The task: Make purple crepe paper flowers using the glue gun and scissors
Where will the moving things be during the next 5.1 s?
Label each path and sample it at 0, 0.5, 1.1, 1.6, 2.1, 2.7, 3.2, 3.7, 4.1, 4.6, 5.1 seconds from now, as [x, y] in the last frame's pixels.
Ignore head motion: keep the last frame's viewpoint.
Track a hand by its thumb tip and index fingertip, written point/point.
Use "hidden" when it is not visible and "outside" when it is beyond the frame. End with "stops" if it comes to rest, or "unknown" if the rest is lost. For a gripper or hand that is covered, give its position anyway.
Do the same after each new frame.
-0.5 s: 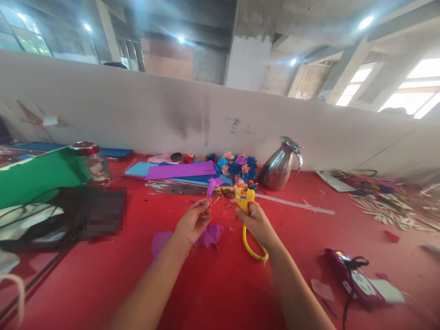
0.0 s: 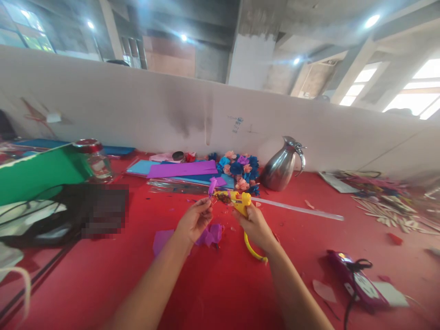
yellow hot glue gun: [239, 201] [240, 201] [268, 198] [274, 207] [278, 214] stops
purple crepe paper flower bud on a stick: [214, 186] [214, 186] [214, 186] [218, 187] [228, 194] [224, 196] [225, 196] [225, 196] [230, 198] [227, 202] [229, 202]
right hand: [233, 213]/[234, 210] [235, 212]/[235, 212] [260, 199]/[262, 204] [265, 203]/[263, 202] [226, 208]/[223, 207] [226, 211]/[222, 212] [227, 212]/[222, 214] [226, 213]/[220, 212] [224, 212]/[219, 212] stops

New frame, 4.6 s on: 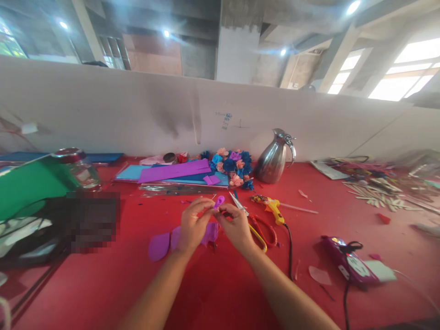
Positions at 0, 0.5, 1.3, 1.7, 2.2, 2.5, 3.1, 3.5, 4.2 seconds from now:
purple crepe paper flower bud on a stick: [219, 201] [222, 200] [221, 197] [216, 198] [174, 180] [170, 184] [154, 199] [148, 203] [149, 203]
left hand: [217, 208]/[218, 209] [219, 209]/[219, 209] [219, 208]/[220, 207] [217, 206]/[216, 208] [179, 192]/[173, 196] [181, 195]/[177, 197] [167, 208]/[165, 210] [156, 208]/[155, 213] [160, 208]/[159, 212]
right hand: [215, 211]/[212, 214] [217, 212]/[213, 214] [216, 211]/[214, 214] [217, 213]/[215, 212] [217, 220]/[215, 215] [212, 223]/[209, 228] [189, 243]/[182, 246] [165, 257]/[164, 263] [172, 250]/[164, 258]

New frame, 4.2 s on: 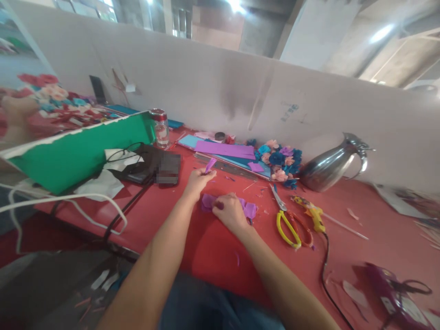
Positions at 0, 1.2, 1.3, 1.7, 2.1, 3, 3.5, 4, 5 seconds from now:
purple crepe paper flower bud on a stick: [210, 165] [206, 183] [206, 184] [206, 184] [205, 183] [214, 196] [211, 193] [240, 173] [220, 166]
purple crepe paper petal: hidden hidden hidden [214, 196] [225, 186] [223, 193] [272, 180] [255, 193] [264, 183]
left hand: [217, 172]/[214, 175] [214, 194]/[212, 196] [214, 193]/[212, 196] [208, 202]/[210, 194] [207, 199]/[207, 191] [220, 207]/[222, 204] [221, 203]/[220, 201] [254, 186]/[249, 186] [246, 176]/[240, 176]
right hand: [217, 207]/[211, 210] [220, 199]/[215, 199] [220, 200]/[215, 200] [223, 196]/[220, 196] [235, 189]/[233, 191] [234, 192]/[232, 194] [275, 176]/[273, 180] [265, 189]/[265, 185] [271, 187]/[267, 188]

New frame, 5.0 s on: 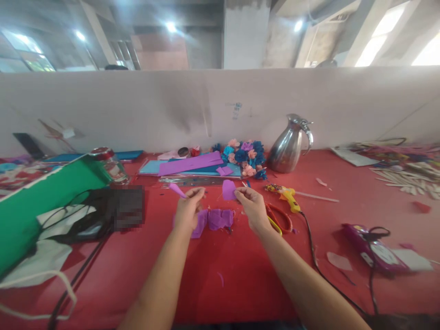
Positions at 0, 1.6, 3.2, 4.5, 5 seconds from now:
purple crepe paper flower bud on a stick: [177, 190] [191, 193] [199, 194] [184, 189] [204, 193]
purple crepe paper petal: [228, 190] [223, 188] [215, 190] [204, 187] [225, 193]
left hand: [207, 191]/[204, 191] [223, 199]/[221, 198] [220, 200]/[223, 200] [209, 194]/[205, 196] [225, 205]/[225, 202]
right hand: [235, 192]/[233, 193] [232, 197]/[227, 196] [226, 202]/[220, 198] [241, 204]/[239, 206] [226, 199]/[229, 201]

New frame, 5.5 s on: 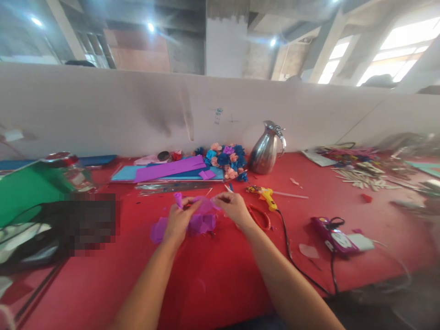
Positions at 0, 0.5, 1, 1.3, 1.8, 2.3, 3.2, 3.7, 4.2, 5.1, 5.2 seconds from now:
yellow hot glue gun: [266, 194] [265, 192] [226, 191] [221, 194] [211, 202] [212, 201] [248, 187] [268, 194] stops
purple crepe paper flower bud on a stick: [177, 197] [171, 195] [181, 195] [182, 195] [183, 195] [184, 195] [178, 194] [190, 201] [197, 189] [214, 196] [214, 196]
purple crepe paper petal: [199, 199] [192, 200] [191, 204] [192, 205] [190, 204] [191, 204] [194, 200] [208, 209] [221, 197] stops
right hand: [217, 199]/[215, 200] [268, 199]/[267, 200] [224, 194]/[227, 193] [217, 200]/[220, 196] [210, 208]/[214, 201] [211, 207]/[216, 200] [242, 185]/[244, 193] [224, 195]/[222, 194] [225, 191]/[223, 195] stops

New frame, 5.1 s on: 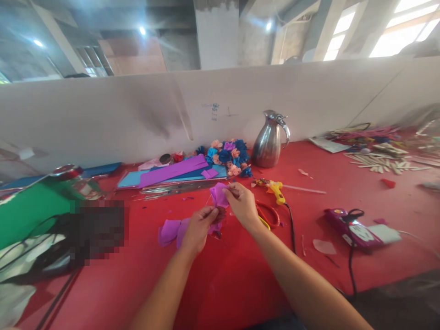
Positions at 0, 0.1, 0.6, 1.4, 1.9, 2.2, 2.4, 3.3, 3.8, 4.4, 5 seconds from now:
left hand: [221, 209]/[223, 212] [220, 209]/[223, 211] [220, 209]/[223, 211] [218, 208]/[219, 210] [218, 208]/[220, 210] [218, 208]/[219, 209] [217, 208]/[219, 208] [215, 206]/[215, 202] [211, 204]/[212, 200] [211, 205]/[210, 201] [210, 204]/[205, 197]
right hand: [225, 190]/[225, 193] [224, 190]/[224, 194] [222, 192]/[222, 196] [222, 192]/[222, 196] [220, 193]/[221, 196] [220, 193]/[220, 196] [216, 200]/[218, 195] [217, 200]/[219, 194] [217, 199]/[214, 206] [216, 201]/[213, 207] [217, 199]/[216, 205]

